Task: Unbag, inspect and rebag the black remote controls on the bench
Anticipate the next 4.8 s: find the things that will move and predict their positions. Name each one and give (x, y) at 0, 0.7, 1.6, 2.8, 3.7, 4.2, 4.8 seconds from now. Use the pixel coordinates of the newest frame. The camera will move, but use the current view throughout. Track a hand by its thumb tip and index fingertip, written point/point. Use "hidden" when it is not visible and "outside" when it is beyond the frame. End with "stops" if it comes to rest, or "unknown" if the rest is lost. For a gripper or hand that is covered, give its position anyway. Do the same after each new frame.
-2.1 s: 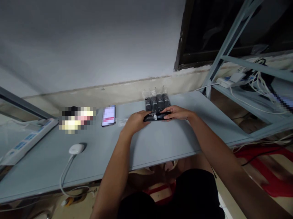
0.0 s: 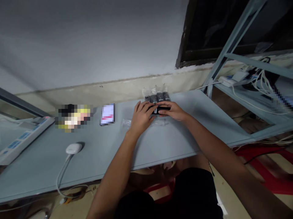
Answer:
black remote control: (158, 110) (154, 109) (153, 107) (154, 111) (160, 101) (167, 102) (159, 104)
clear plastic bag: (150, 123) (150, 123) (150, 123) (150, 123) (150, 123) (138, 121) (135, 124)
left hand: (153, 115)/(158, 107) (147, 114)/(150, 106) (141, 113)/(144, 107) (147, 115)/(150, 107) (160, 122)/(159, 111) (152, 121)/(152, 112) (152, 115)/(150, 108)
right hand: (159, 112)/(156, 105) (160, 111)/(159, 105) (163, 111)/(161, 99) (160, 107)/(160, 109) (164, 104)/(164, 102) (165, 104)/(170, 90) (153, 110)/(164, 93)

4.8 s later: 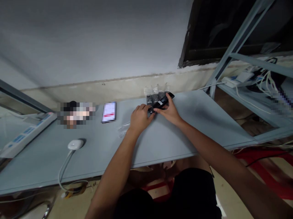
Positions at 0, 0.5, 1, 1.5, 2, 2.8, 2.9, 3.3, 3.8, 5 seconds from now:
black remote control: (161, 103) (158, 105) (153, 112) (150, 120) (151, 131) (148, 139) (148, 140) (147, 136) (150, 132) (181, 102)
clear plastic bag: (136, 122) (135, 125) (144, 134) (151, 134) (153, 133) (151, 134) (151, 134) (150, 130) (152, 129) (181, 102)
left hand: (153, 114)/(151, 107) (155, 114)/(153, 106) (153, 110)/(153, 115) (153, 113)/(152, 115) (152, 111)/(153, 113) (154, 110)/(152, 111) (155, 110)/(152, 110) (153, 108)/(149, 105) (152, 111)/(153, 110) (150, 107)/(150, 106)
right hand: (154, 109)/(165, 92) (154, 110)/(164, 93) (158, 109)/(158, 96) (158, 110)/(158, 101) (155, 111)/(156, 112) (156, 111)/(161, 113) (157, 111)/(161, 110) (155, 116)/(154, 116) (159, 114)/(156, 110) (176, 96)/(179, 88)

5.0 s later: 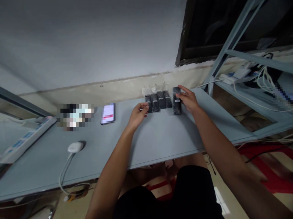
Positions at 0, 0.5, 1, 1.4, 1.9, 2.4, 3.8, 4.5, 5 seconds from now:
black remote control: (177, 101) (176, 97) (170, 100) stops
clear plastic bag: (177, 101) (176, 97) (169, 100) stops
black remote control: (168, 100) (168, 100) (168, 100) (165, 100) (158, 98) (137, 100) (143, 112) (153, 112) (158, 103)
clear plastic bag: (167, 97) (167, 97) (167, 97) (164, 98) (161, 96) (143, 99) (146, 110) (140, 116) (139, 119)
left hand: (149, 107)/(148, 106) (150, 109)/(150, 108) (149, 109)/(150, 110) (149, 110)/(150, 111) (152, 110)/(151, 108) (135, 99)/(134, 95) (126, 100)/(120, 94) (146, 118)/(150, 108) (149, 120)/(149, 110)
right hand: (174, 95)/(177, 87) (175, 93)/(175, 89) (167, 95)/(169, 94) (164, 99)/(168, 93) (162, 93)/(164, 94) (162, 96)/(163, 98) (159, 111)/(155, 105) (164, 110)/(161, 106) (167, 95)/(169, 95)

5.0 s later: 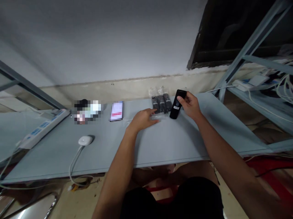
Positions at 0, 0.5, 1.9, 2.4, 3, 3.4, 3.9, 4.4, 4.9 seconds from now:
black remote control: (178, 105) (171, 102) (161, 109) stops
clear plastic bag: (147, 119) (149, 119) (155, 123) stops
left hand: (157, 121)/(157, 111) (159, 120)/(162, 116) (154, 114)/(156, 107) (149, 113)/(152, 107) stops
right hand: (177, 98)/(179, 98) (168, 109)/(167, 104) (166, 111)/(166, 106) (169, 110)/(169, 105) (169, 111)/(168, 102) stops

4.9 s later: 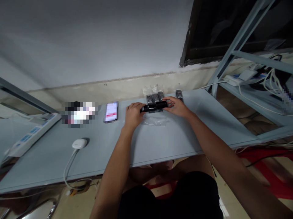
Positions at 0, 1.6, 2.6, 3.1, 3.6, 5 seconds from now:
black remote control: (155, 106) (158, 111) (169, 101) (165, 101) (162, 102) (160, 115)
clear plastic bag: (149, 122) (149, 122) (139, 119) (138, 120) (140, 120) (161, 135)
left hand: (143, 112)/(147, 106) (159, 114)/(162, 108) (153, 118)/(152, 110) (154, 115)/(153, 107) (156, 113)/(152, 105) (156, 115)/(156, 117)
right hand: (164, 110)/(161, 100) (161, 107)/(160, 110) (165, 103)/(179, 87) (159, 106)/(166, 90) (154, 109)/(166, 90) (160, 109)/(160, 100)

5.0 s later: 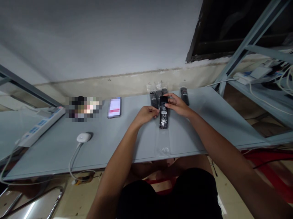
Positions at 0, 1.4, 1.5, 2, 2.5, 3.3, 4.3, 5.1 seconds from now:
black remote control: (163, 113) (164, 133) (163, 133) (162, 131) (163, 132) (162, 129) (164, 124) (166, 121)
clear plastic bag: (163, 132) (163, 130) (163, 129) (162, 127) (162, 128) (162, 124) (163, 123) (165, 120)
left hand: (159, 112)/(159, 114) (159, 107)/(159, 110) (158, 107)/(158, 109) (158, 108)/(157, 104) (158, 108)/(158, 104) (158, 104)/(155, 101) (156, 107)/(160, 106) (162, 111)/(159, 106)
right hand: (164, 106)/(164, 97) (161, 110)/(165, 113) (162, 106)/(165, 110) (162, 108)/(161, 107) (162, 106)/(166, 108) (162, 110)/(162, 111) (163, 107)/(161, 105) (162, 110)/(164, 107)

